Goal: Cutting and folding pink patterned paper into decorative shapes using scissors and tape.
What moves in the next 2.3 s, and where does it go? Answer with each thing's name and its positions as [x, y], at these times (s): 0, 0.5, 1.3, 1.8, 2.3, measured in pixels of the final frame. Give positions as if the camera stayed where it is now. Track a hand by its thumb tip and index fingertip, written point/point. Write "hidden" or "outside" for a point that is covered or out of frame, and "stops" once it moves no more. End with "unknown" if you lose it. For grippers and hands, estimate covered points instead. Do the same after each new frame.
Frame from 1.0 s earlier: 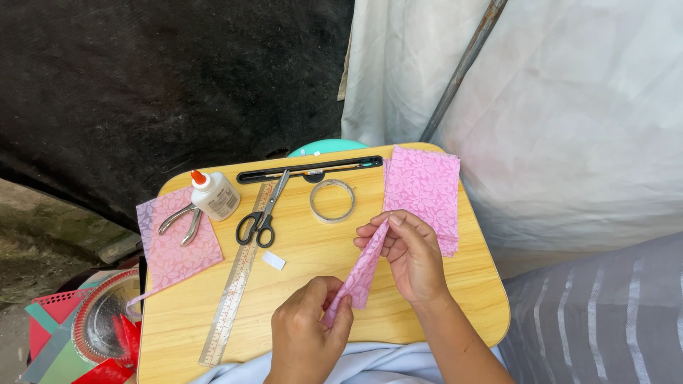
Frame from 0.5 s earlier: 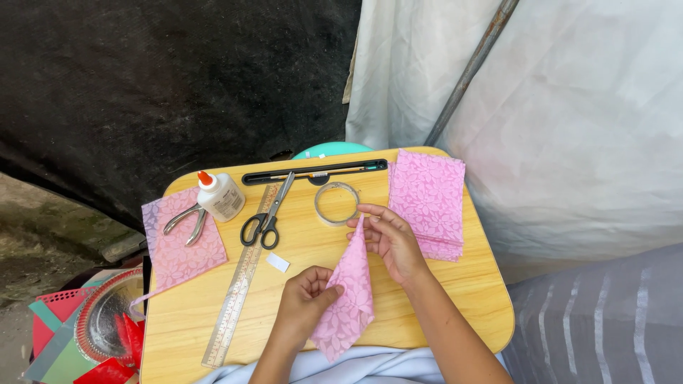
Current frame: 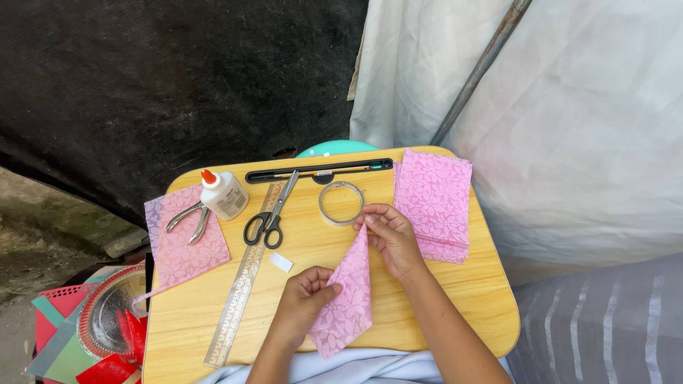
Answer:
folded pink patterned paper cone: [346, 295] [332, 292] [337, 287] [345, 282] [350, 280]
left hand: [341, 288]/[340, 281] [317, 277]/[312, 265] [305, 162]/[310, 157] [323, 148]/[327, 149] [315, 148]/[325, 147]
right hand: [367, 218]/[366, 209] [354, 224]/[342, 219] [343, 289]/[347, 271] [353, 288]/[348, 266] [369, 282]/[350, 263]

